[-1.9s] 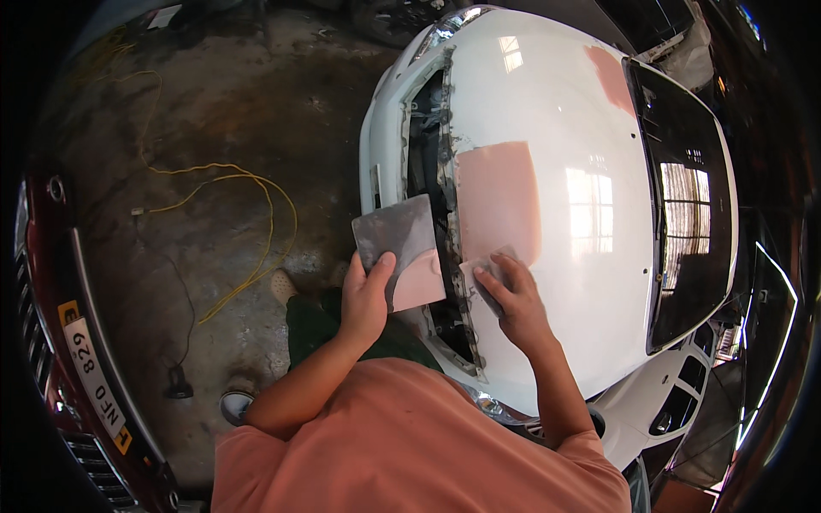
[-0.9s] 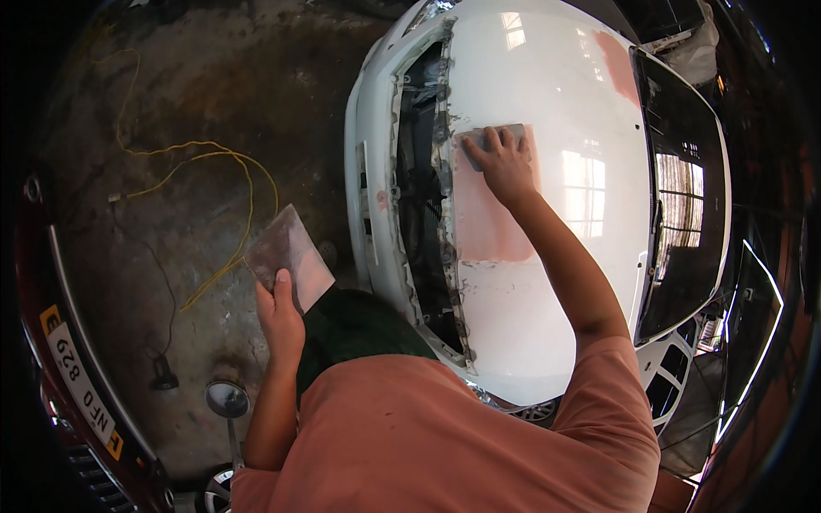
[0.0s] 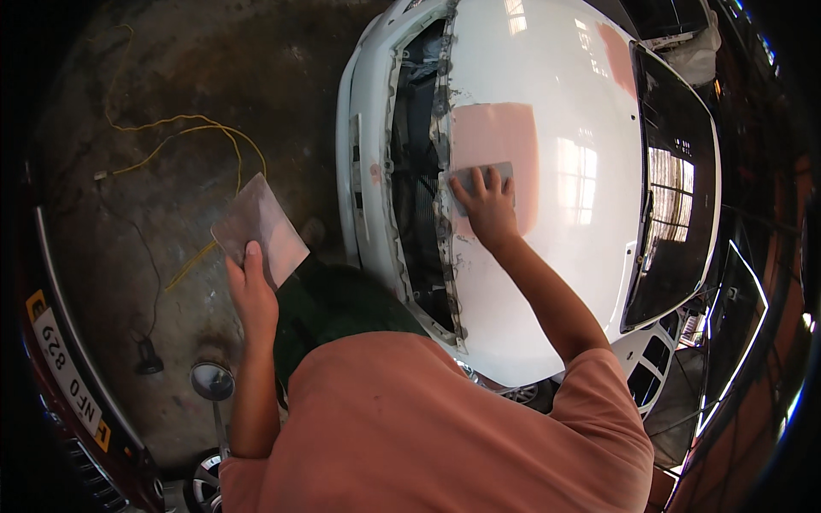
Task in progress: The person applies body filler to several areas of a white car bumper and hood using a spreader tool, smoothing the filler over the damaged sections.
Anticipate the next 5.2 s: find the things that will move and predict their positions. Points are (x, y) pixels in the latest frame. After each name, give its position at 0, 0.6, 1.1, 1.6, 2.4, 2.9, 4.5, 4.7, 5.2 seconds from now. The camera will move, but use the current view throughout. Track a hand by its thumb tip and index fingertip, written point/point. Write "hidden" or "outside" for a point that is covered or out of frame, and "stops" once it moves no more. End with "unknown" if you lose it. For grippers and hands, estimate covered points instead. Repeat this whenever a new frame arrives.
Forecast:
large metal filler mixing plate: (259, 232) (313, 235) (374, 251) (282, 253) (339, 153) (184, 163) (260, 188) (356, 169) (290, 174)
small metal filler spreader: (481, 187) (491, 286) (458, 301) (551, 230) (488, 246) (471, 122) (477, 227) (497, 220) (461, 196)
left hand: (248, 243)/(245, 230) (297, 236)/(300, 223) (351, 242)/(356, 218) (258, 256)/(255, 231) (326, 136)/(334, 123) (165, 160)/(170, 153) (236, 184)/(244, 174) (328, 156)/(341, 150) (269, 172)/(278, 157)
right hand: (475, 204)/(455, 179) (486, 303)/(473, 273) (463, 321)/(449, 294) (560, 252)/(563, 223) (498, 245)/(503, 242) (484, 116)/(484, 93) (494, 224)/(496, 204) (482, 230)/(487, 194) (473, 206)/(470, 191)

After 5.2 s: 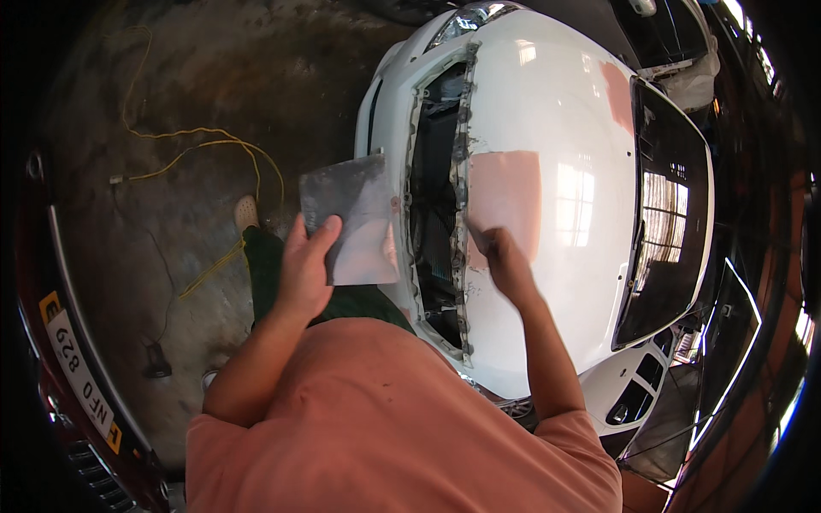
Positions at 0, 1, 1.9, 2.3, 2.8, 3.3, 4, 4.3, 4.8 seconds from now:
large metal filler mixing plate: (349, 221) (303, 220) (455, 252) (458, 224) (433, 191) (399, 158) (389, 94) (494, 152) (496, 108)
small metal filler spreader: (477, 236) (475, 280) (454, 338) (418, 290) (400, 286) (403, 309) (385, 290) (469, 301) (442, 196)
left hand: (333, 219)/(336, 203) (283, 217)/(285, 203) (459, 240)/(462, 233) (456, 222)/(458, 208) (430, 186)/(439, 178) (401, 150)/(407, 145) (383, 67)/(397, 63) (490, 135)/(494, 121) (496, 97)/(485, 81)
right hand: (487, 244)/(485, 232) (484, 281)/(485, 264) (437, 352)/(464, 327) (384, 316)/(406, 286) (355, 307)/(401, 286) (385, 337)/(433, 318) (362, 306)/(386, 279) (434, 319)/(479, 291) (425, 228)/(448, 185)

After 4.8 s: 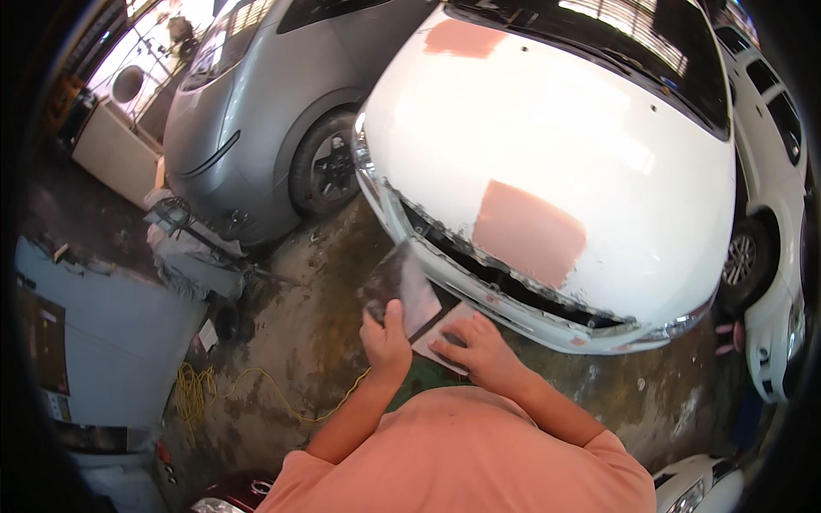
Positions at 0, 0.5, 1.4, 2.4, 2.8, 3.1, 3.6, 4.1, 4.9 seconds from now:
large metal filler mixing plate: (400, 294) (292, 267) (283, 114) (351, 60) (369, 65) (373, 78) (374, 83) stops
small metal filler spreader: (448, 339) (391, 239) (337, 103) (375, 100) (406, 49) (420, 43) (424, 48) (424, 46) (428, 41)
left hand: (389, 301)/(383, 289) (279, 271)/(281, 267) (275, 111)/(278, 109) (346, 56)/(354, 57) (365, 61)/(372, 63) (369, 75)/(375, 77) (369, 79)/(376, 83) stops
right hand: (463, 355)/(439, 338) (398, 243)/(393, 230) (363, 94)/(344, 96) (365, 92)/(395, 99) (391, 60)/(401, 49) (411, 49)/(406, 48) (417, 53)/(409, 52) (417, 50)/(409, 49) (423, 44)/(414, 44)

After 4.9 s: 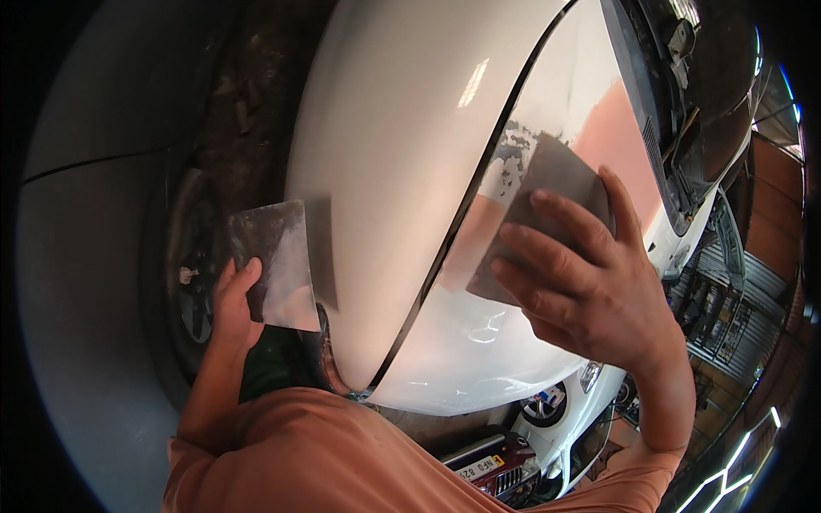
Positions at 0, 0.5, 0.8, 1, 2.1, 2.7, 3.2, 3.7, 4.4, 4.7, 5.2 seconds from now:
large metal filler mixing plate: (273, 265) (268, 261) (272, 260) (269, 260) (288, 263) (497, 447) (540, 505) (263, 231) (245, 279) (245, 275) (247, 272)
small metal filler spreader: (539, 219) (541, 196) (557, 151) (547, 134) (616, 235) (518, 458) (494, 481) (552, 391) (501, 244) (508, 249) (499, 240)
left hand: (253, 263)/(261, 238) (243, 258)/(255, 236) (249, 254)/(262, 230) (244, 255)/(258, 231) (259, 266)/(271, 230) (493, 456)/(502, 428) outside/(545, 505) (223, 234)/(241, 190) (221, 281)/(229, 261) (222, 278)/(231, 256) (223, 274)/(232, 253)
right hand: (547, 301)/(507, 272) (550, 273)/(506, 244) (565, 244)/(523, 203) (559, 227)/(511, 181) (591, 305)/(594, 253) (482, 476)/(510, 460) (470, 498)/(496, 479) (513, 422)/(551, 387) (496, 317)/(460, 295) (505, 320)/(472, 296) (497, 319)/(462, 292)

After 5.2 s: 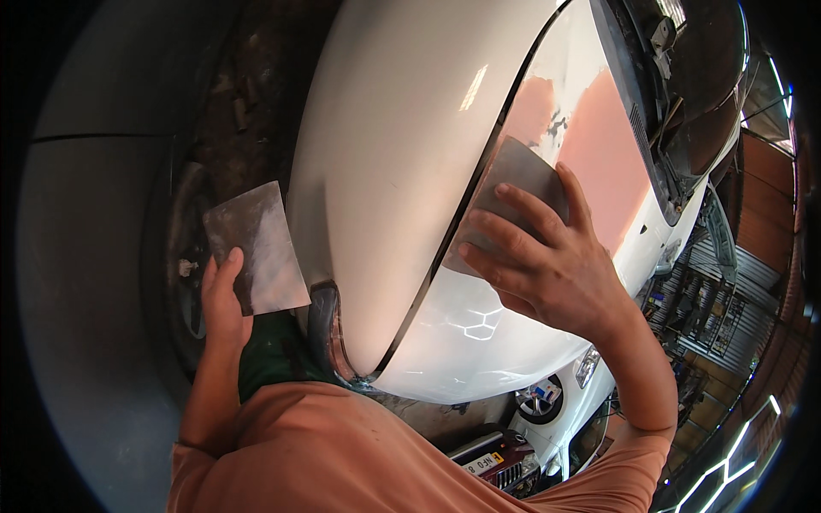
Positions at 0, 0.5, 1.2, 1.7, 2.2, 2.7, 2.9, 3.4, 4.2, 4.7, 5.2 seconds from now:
large metal filler mixing plate: (257, 250) (259, 249) (261, 245) (263, 240) (271, 236) (267, 232) (273, 231) (269, 241) (475, 418) (352, 360) (248, 266)
small metal filler spreader: (505, 209) (543, 223) (533, 212) (523, 168) (561, 175) (561, 152) (573, 155) (603, 241) (479, 467) (543, 348) (576, 104)
left hand: (233, 251)/(241, 232) (234, 249)/(244, 230) (238, 245)/(247, 226) (239, 240)/(248, 220) (249, 233)/(258, 215) (243, 231)/(253, 214) (247, 230)/(259, 211) (244, 243)/(254, 221) (475, 424)/(476, 398) (331, 378)/(329, 328) (227, 269)/(231, 237)
right hand: (506, 285)/(473, 256) (540, 289)/(512, 265) (534, 280)/(507, 253) (527, 243)/(499, 213) (566, 251)/(535, 217) (564, 218)/(540, 185) (576, 226)/(551, 190) (593, 312)/(602, 259) (464, 460)/(490, 474) (526, 363)/(528, 345) (567, 132)/(545, 79)

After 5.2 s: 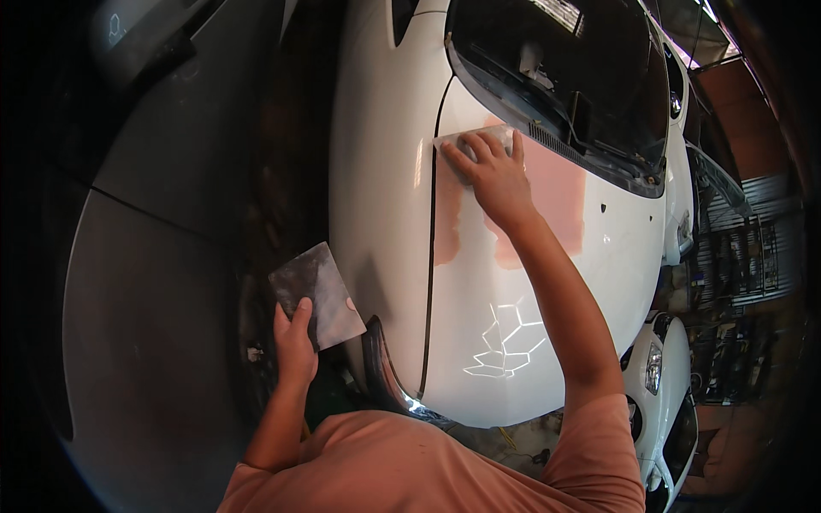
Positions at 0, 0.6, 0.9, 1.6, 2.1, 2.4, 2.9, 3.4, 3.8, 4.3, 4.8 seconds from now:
large metal filler mixing plate: (317, 299) (331, 307) (348, 317) (468, 331) (349, 299) (321, 302) (329, 298) (322, 303) (338, 308) (370, 309) (414, 327)
small metal filler spreader: (475, 149) (471, 238) (483, 287) (533, 347) (498, 196) (482, 153) (481, 204) (476, 152) (482, 240) (489, 301) (501, 337)
left hand: (304, 299)/(303, 285) (319, 307)/(319, 292) (334, 315)/(336, 299) (458, 334)/(452, 314) (338, 304)/(335, 285) (312, 308)/(309, 292) (319, 303)/(318, 289) (312, 308)/(310, 295) (327, 312)/(327, 297) (360, 307)/(363, 294) (402, 325)/(407, 305)
right hand: (479, 167)/(450, 145) (475, 256)/(449, 236) (492, 308)/(462, 289) (525, 371)/(513, 353) (503, 214)/(479, 190) (491, 164)/(462, 145) (487, 212)/(462, 195) (484, 162)/(459, 148) (488, 258)/(467, 234) (490, 326)/(467, 302) (510, 357)/(502, 333)

